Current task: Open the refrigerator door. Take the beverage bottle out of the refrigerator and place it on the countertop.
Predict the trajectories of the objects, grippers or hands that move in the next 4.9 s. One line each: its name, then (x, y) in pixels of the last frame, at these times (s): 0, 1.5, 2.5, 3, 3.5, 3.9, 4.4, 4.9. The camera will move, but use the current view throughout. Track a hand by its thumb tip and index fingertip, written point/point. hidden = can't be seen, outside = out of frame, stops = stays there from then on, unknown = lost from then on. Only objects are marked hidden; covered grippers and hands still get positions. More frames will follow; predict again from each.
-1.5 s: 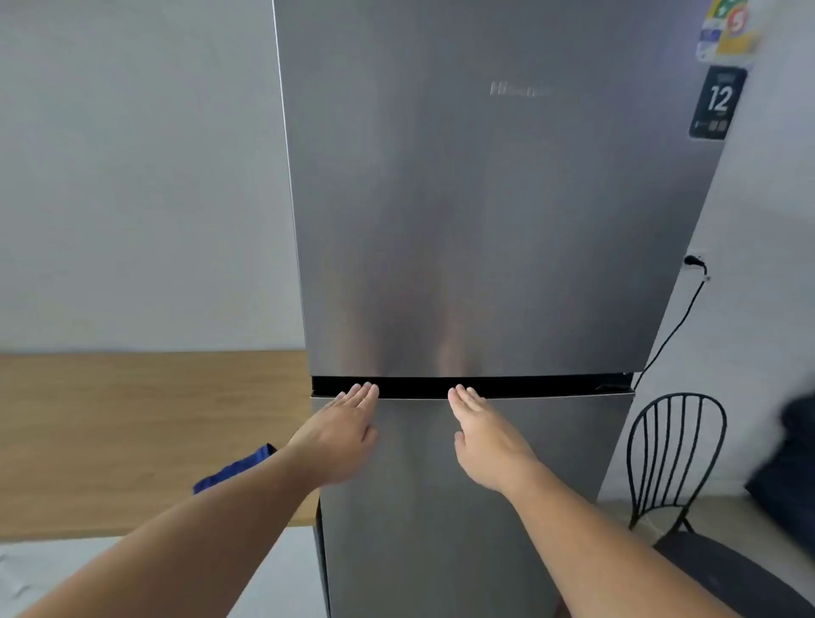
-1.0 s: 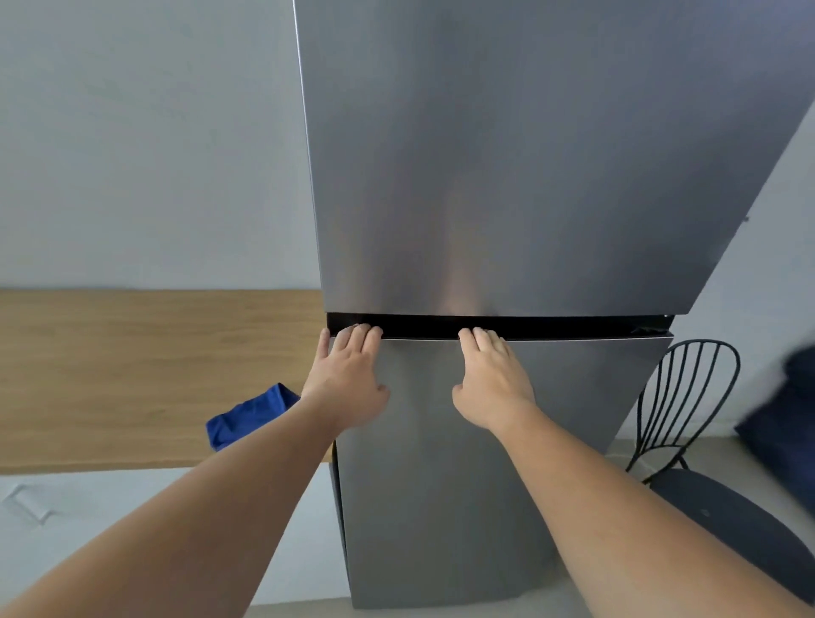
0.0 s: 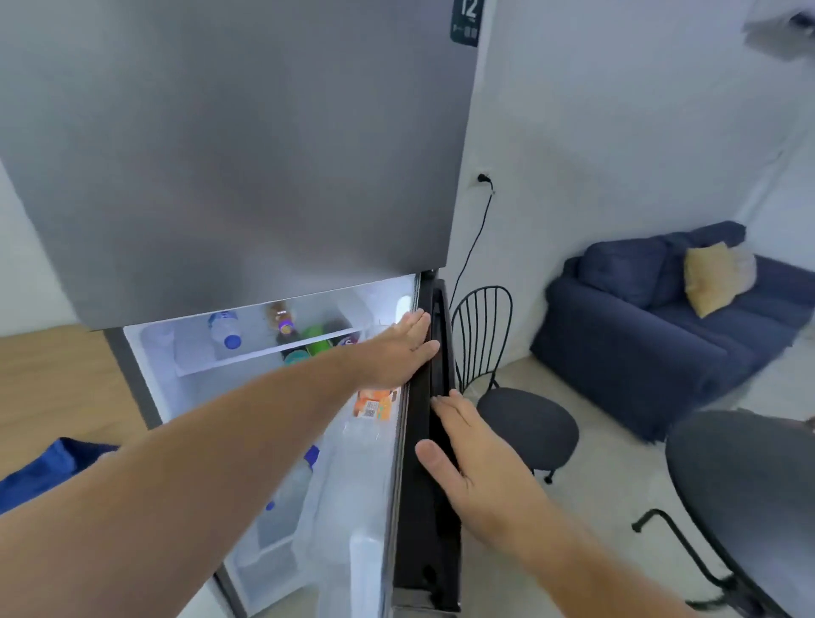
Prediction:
gray lower refrigerator door: (401, 497) (408, 371) stops
glass bottle of blue syrup with black label: (297, 358) (297, 358) (308, 365) (303, 424) outside outside outside outside
left hand: (429, 347)/(423, 318) (282, 424)/(284, 405) (303, 375)/(309, 356) (309, 435)/(301, 401) outside outside outside (283, 378)/(295, 377)
right hand: (422, 443)/(431, 393) (392, 492)/(387, 432) (315, 399)/(316, 375) unknown

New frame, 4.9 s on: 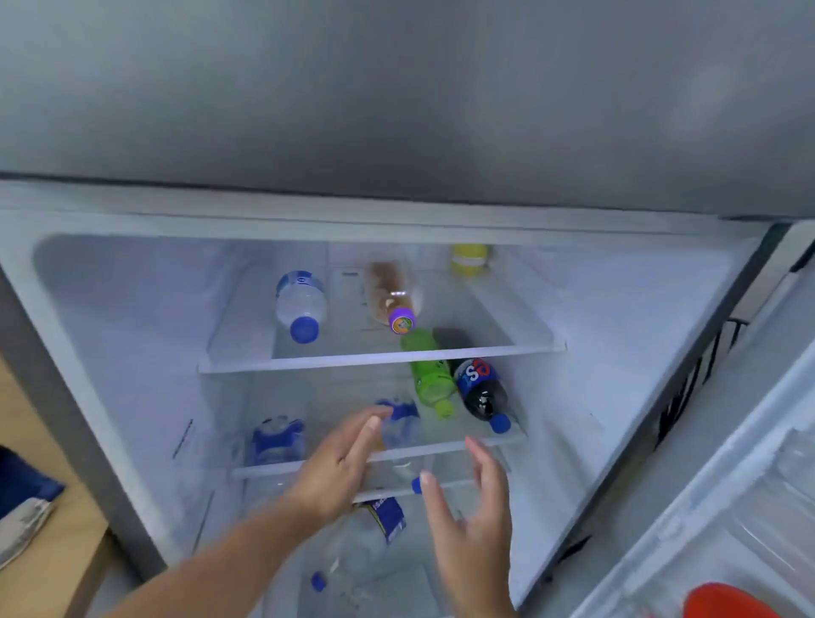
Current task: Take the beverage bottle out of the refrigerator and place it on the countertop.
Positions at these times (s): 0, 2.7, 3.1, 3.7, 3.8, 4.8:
green tea bottle: (429, 371) outside outside stops
left hand: (376, 419)/(396, 418) outside outside (347, 510)/(351, 481) (380, 444)/(395, 427) unknown
right hand: (426, 481)/(461, 441) outside unknown

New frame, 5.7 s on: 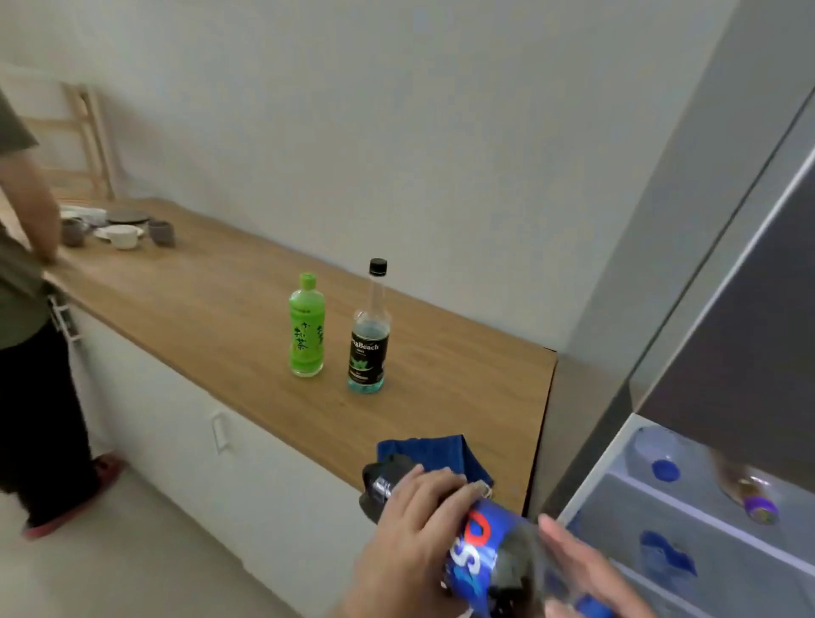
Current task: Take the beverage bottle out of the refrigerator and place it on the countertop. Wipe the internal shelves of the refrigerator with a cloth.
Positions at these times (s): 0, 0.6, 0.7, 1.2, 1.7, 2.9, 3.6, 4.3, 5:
blue cloth: (433, 459) (433, 459) (433, 459) (418, 474) (456, 504) (687, 599) (686, 589) (721, 599) (673, 538)

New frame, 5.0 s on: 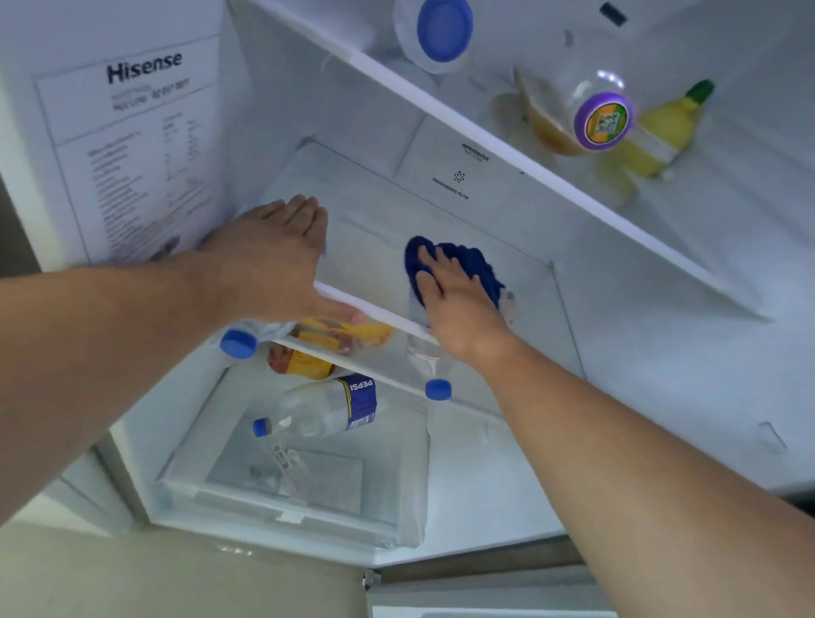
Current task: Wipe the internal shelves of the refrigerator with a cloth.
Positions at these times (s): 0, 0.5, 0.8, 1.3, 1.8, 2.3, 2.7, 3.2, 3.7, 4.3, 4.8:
blue cloth: (456, 276) (503, 290) (549, 278) (342, 187) (448, 227) (356, 209) (501, 303) (503, 256) (428, 279) (514, 306) (522, 262)
left hand: (362, 308)/(318, 204) (365, 308)/(321, 212) (372, 311)/(329, 204) (368, 312)/(327, 217) (368, 310)/(328, 202) (368, 309)/(317, 194) (366, 307)/(314, 201) (369, 307)/(318, 211) (370, 298)/(317, 202) (374, 305)/(322, 202) (377, 305)/(316, 222)
right hand: (433, 282)/(427, 255) (445, 273)/(452, 258) (534, 267)/(522, 276) (295, 152)/(306, 192) (430, 208)/(431, 226) (334, 197)/(328, 223) (476, 287)/(470, 285) (475, 240)/(478, 254) (399, 293)/(382, 267) (512, 324)/(481, 320) (506, 253)/(505, 263)

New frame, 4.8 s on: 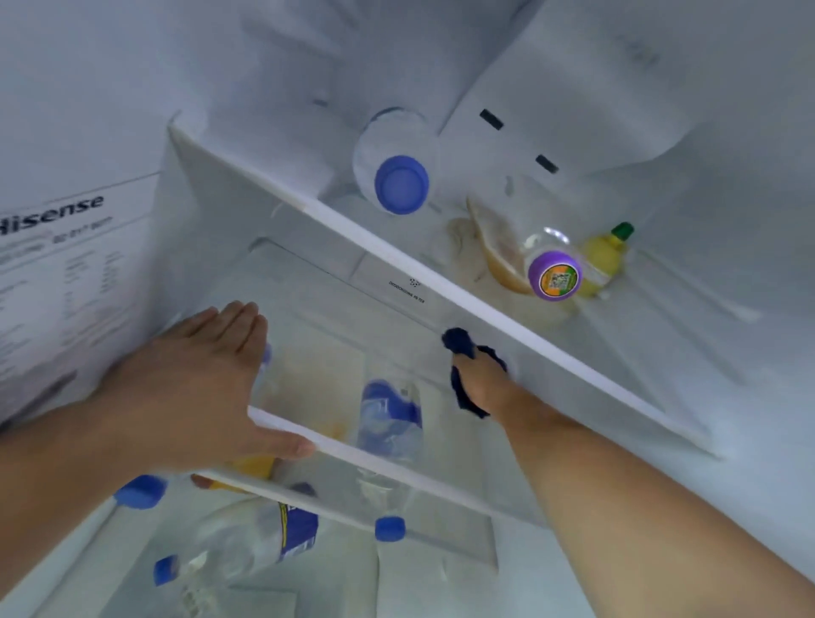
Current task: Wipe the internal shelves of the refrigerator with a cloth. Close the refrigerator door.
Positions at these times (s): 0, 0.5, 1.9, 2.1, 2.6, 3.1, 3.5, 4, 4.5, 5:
blue cloth: (471, 367) (364, 398) (370, 396) (364, 399) (302, 534) hidden hidden hidden hidden hidden
left hand: (312, 434)/(251, 328) (306, 431)/(258, 305) (340, 478)/(351, 303) (305, 419)/(345, 342) outside/(208, 586) unknown
right hand: (455, 357)/(454, 365) (307, 414)/(298, 360) (322, 428)/(361, 352) (340, 428)/(364, 377) (211, 614)/(307, 449) unknown

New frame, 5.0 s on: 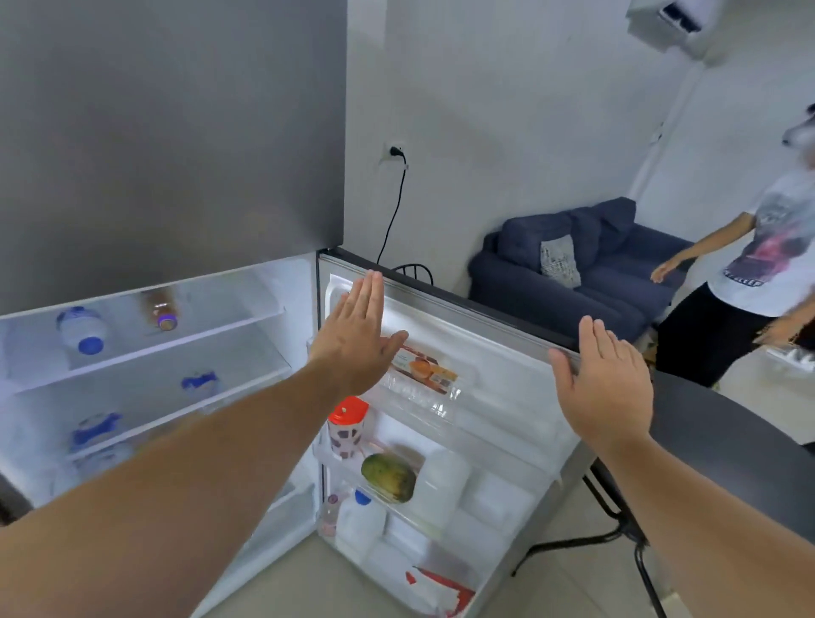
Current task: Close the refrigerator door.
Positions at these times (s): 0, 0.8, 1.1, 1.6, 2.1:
gray lower refrigerator door: (439, 446) (326, 496) (208, 539) (168, 480) (172, 452)
left hand: (404, 324)/(376, 274) (335, 353)/(328, 312) (172, 391)/(200, 338) (13, 472)/outside outside
right hand: (560, 354)/(592, 329) (334, 395)/(344, 359) (224, 410)/(222, 354) (129, 373)/(141, 320) (127, 370)/(118, 303)

